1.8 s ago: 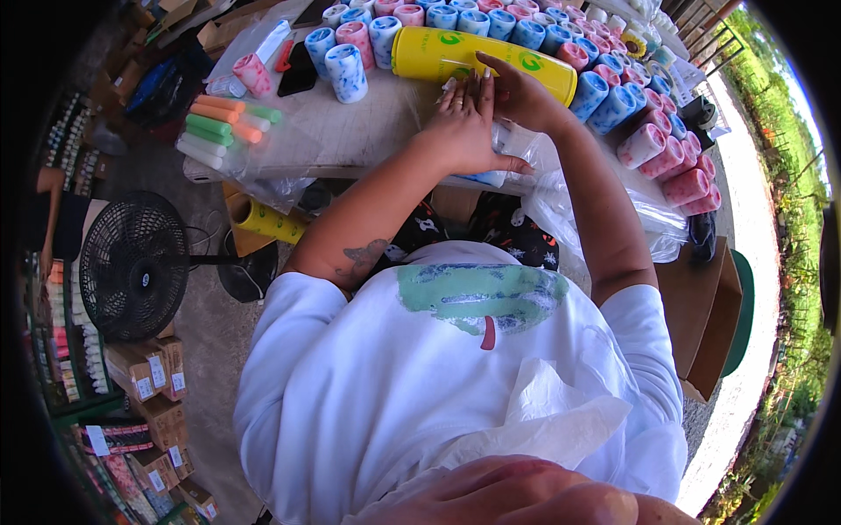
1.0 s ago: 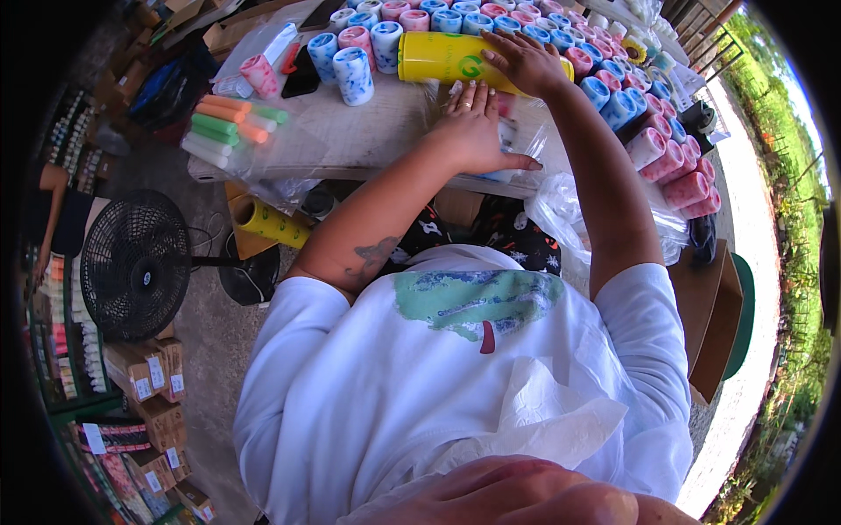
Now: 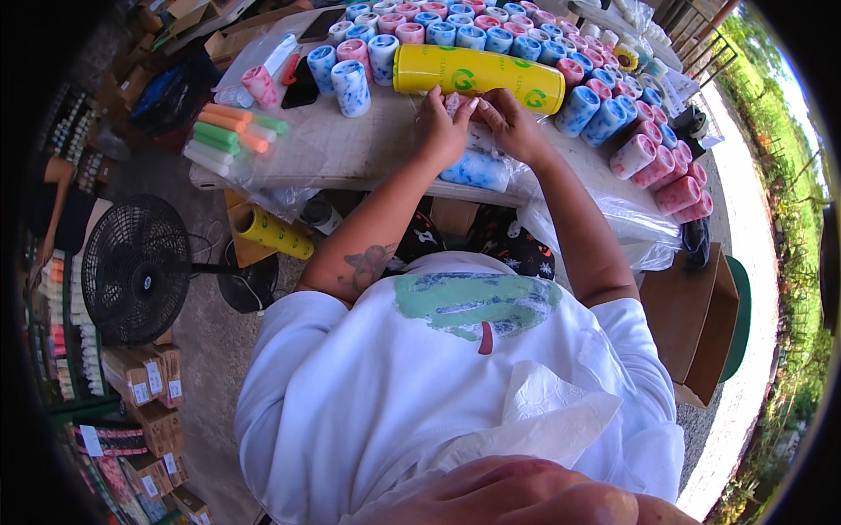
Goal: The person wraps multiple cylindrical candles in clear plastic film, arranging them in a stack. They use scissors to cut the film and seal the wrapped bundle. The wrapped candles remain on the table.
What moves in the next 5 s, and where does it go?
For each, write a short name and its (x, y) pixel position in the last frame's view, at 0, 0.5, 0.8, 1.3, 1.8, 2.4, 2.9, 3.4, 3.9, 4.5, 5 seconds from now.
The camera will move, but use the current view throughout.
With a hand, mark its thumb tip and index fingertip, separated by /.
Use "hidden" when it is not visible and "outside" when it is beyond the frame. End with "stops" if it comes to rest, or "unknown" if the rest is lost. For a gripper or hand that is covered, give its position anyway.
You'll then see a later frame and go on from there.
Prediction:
blue marbled candle: (474, 171) (474, 171) (474, 171) (474, 171) (446, 239) (435, 172) (468, 170) (472, 175) (475, 174) (472, 170) (469, 167)
left hand: (475, 106)/(437, 87) (446, 81)/(439, 82) (460, 73)/(452, 68) (467, 122)/(436, 96) (447, 256)/(457, 222) (442, 180)/(421, 143) (482, 189)/(439, 157) (465, 175)/(448, 174) (454, 206)/(444, 207) (454, 236)/(458, 241) (443, 231)/(444, 252)
right hand: (480, 101)/(478, 99) (478, 106)/(482, 102) (464, 113)/(474, 107) (462, 122)/(473, 110) (466, 121)/(472, 110) (466, 119)/(470, 110) (466, 124)/(470, 110) (476, 156)/(472, 111) (478, 191)/(466, 111) (475, 171)/(461, 128) (486, 172)/(470, 159)

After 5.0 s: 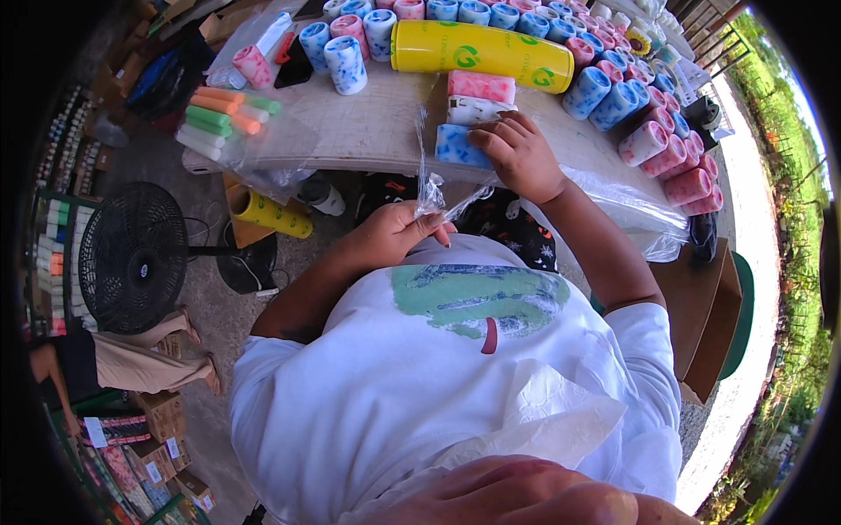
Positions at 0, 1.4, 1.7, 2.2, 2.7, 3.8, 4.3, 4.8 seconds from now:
left hand: (441, 215)/(442, 236) (464, 218)/(461, 199) (465, 218)/(460, 199) (462, 218)/(460, 199) (458, 199)/(457, 161) (483, 213)/(465, 141) (463, 192)/(445, 179) (431, 106)/(420, 96)
right hand: (489, 153)/(471, 139) (486, 135)/(516, 91) (489, 133)/(511, 89) (495, 130)/(515, 90) (489, 202)/(504, 183) (562, 137)/(566, 143) (566, 144)/(570, 150) (536, 160)/(538, 144)

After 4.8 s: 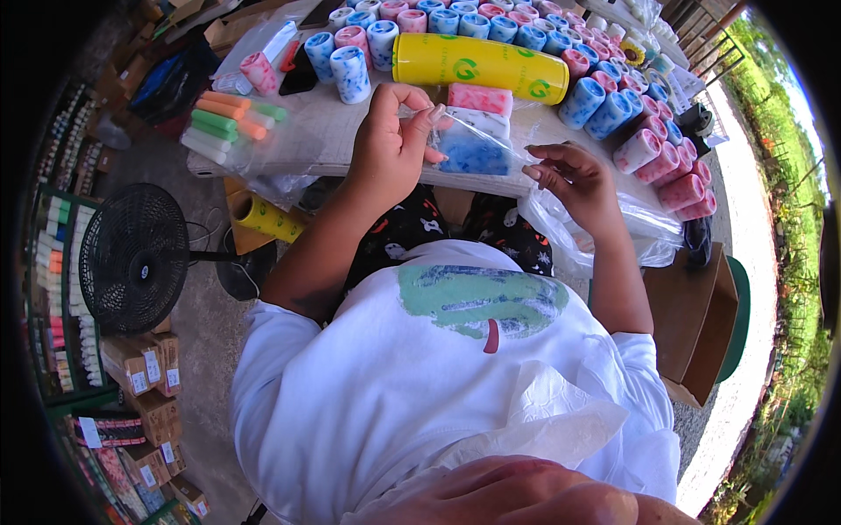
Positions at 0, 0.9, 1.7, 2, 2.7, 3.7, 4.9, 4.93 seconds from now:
left hand: (432, 115)/(423, 105) (464, 94)/(457, 82) (455, 90)/(453, 84) (459, 89)/(459, 84) (460, 89)/(458, 85) (468, 85)/(461, 81) (461, 82)/(446, 76) (462, 82)/(447, 76)
right hand: (532, 167)/(534, 152) (535, 116)/(539, 120) (524, 117)/(527, 114) (516, 120)/(520, 118) (467, 125)/(514, 90) (450, 112)/(477, 81) (444, 117)/(471, 84) (444, 117)/(471, 84)

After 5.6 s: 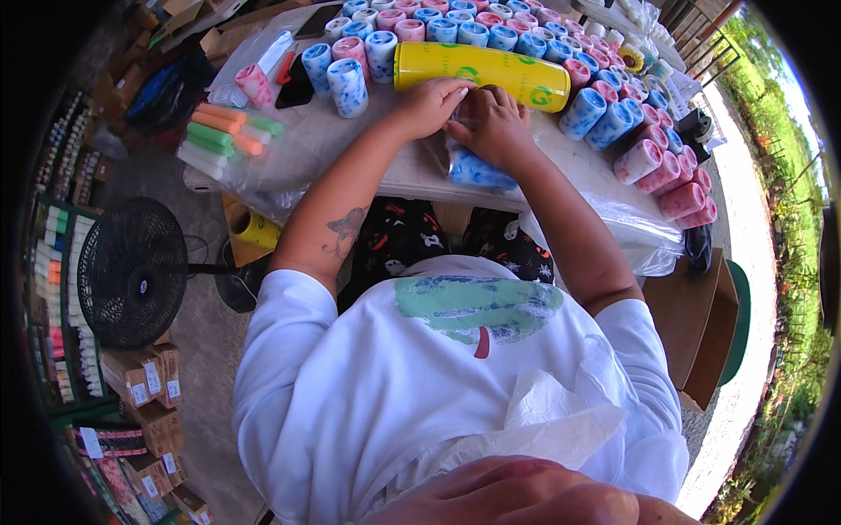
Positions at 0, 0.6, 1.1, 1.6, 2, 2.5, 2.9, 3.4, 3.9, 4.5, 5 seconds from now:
yellow roll of cling film: (482, 72) (482, 72) (482, 72) (482, 72) (482, 72) (479, 70) (479, 74) (478, 76) (480, 79) (475, 86) (495, 41)
blue marbled candle: (484, 171) (486, 174) (485, 174) (487, 170) (487, 174) (487, 177) (486, 181) (486, 183) (475, 189) (450, 195) (452, 190)
white speckled candle: hidden hidden (468, 139) (474, 141) (490, 138) (490, 144) (488, 148) (490, 153) (480, 154) (459, 162) (460, 156)
pink marbled candle: (468, 114) (472, 113) (467, 112) (480, 113) (490, 114) (486, 114) (487, 117) (488, 119) (482, 122) (466, 129) (469, 125)
left hand: (461, 93)/(470, 83) (461, 94)/(457, 78) (427, 100)/(428, 95) (495, 114)/(478, 89) (505, 154)/(481, 96) (502, 160)/(481, 98) (502, 160)/(480, 98) (501, 163)/(480, 101) (490, 168)/(472, 105) (469, 174)/(463, 111) (469, 167)/(464, 107)
right hand: (447, 127)/(474, 90) (449, 132)/(477, 94) (446, 130)/(476, 93) (466, 120)/(476, 98) (509, 88)/(517, 73) (475, 80)/(484, 41) (490, 91)/(489, 46) (535, 91)/(542, 43) (535, 106)/(573, 81) (540, 102)/(530, 94) (595, 56)/(577, 54)

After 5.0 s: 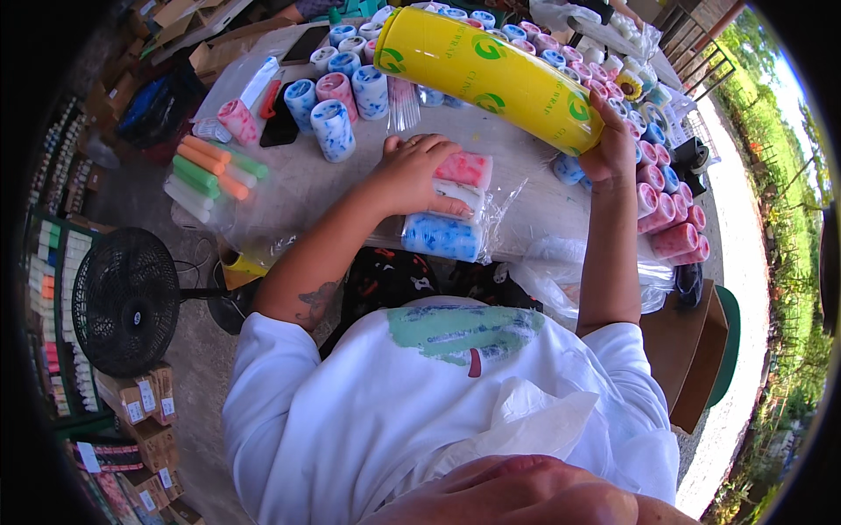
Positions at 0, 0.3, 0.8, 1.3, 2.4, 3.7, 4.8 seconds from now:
yellow roll of cling film: (490, 75) (491, 52) (482, 43) (483, 37) (488, 25) (492, 32) (492, 32)
blue marbled candle: (442, 238) (454, 217) (465, 207) (471, 201) (465, 203) (444, 195) (450, 199)
white speckled candle: (451, 199) (462, 184) (471, 174) (472, 170) (471, 169) (453, 162) (459, 165)
pink marbled candle: (460, 168) (469, 153) (475, 145) (475, 141) (476, 140) (463, 134) (470, 136)
left hand: (459, 215)/(456, 149) (471, 197)/(466, 133) (481, 186)/(470, 127) (485, 179)/(472, 123) (485, 181)/(466, 122) (467, 169)/(454, 115) (471, 170)/(458, 117)
right hand: (596, 93)/(576, 89) (586, 51)/(569, 51) (563, 28)/(547, 29) (541, 41)/(584, 33) (469, 9)/(475, 3) (640, 114)/(678, 77) (670, 284)/(677, 282)

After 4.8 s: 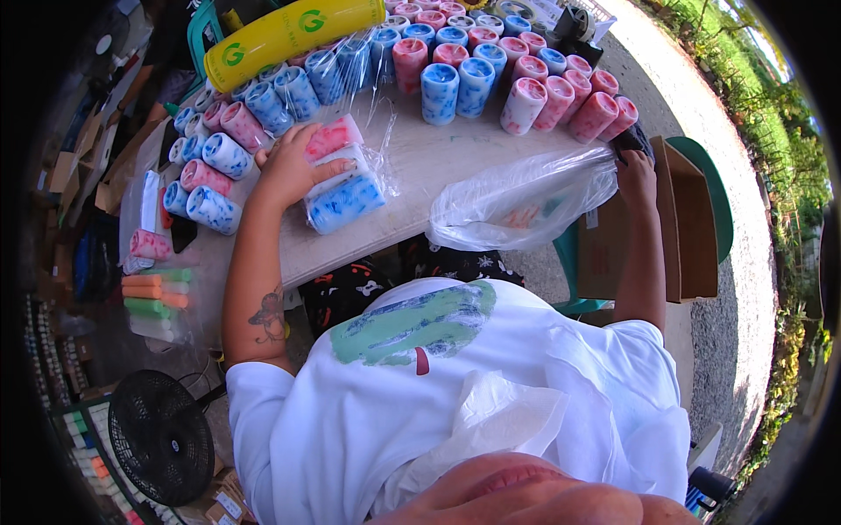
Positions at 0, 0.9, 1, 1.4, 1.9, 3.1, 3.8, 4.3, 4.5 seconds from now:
blue marbled candle: (346, 203) (351, 202) (354, 198) (355, 202) (355, 200) (357, 203) (359, 206) stops
dark-handled scissors: (631, 142) (731, 86) (739, 120) (513, 154) (485, 165) (474, 135) (461, 125) (450, 49) (428, 46)
left hand: (346, 168)/(313, 127) (350, 170)/(318, 125) (354, 167)/(322, 121) (354, 170)/(318, 126) (353, 169)/(319, 125) (357, 174)/(322, 130) stops
right hand: (616, 160)/(623, 154) (752, 159)/(742, 146) (752, 160)/(734, 143) (521, 230)/(519, 247) (485, 223)/(502, 215) (468, 158)/(471, 135) (465, 141)/(461, 118) (464, 59)/(467, 42) (429, 57)/(443, 46)

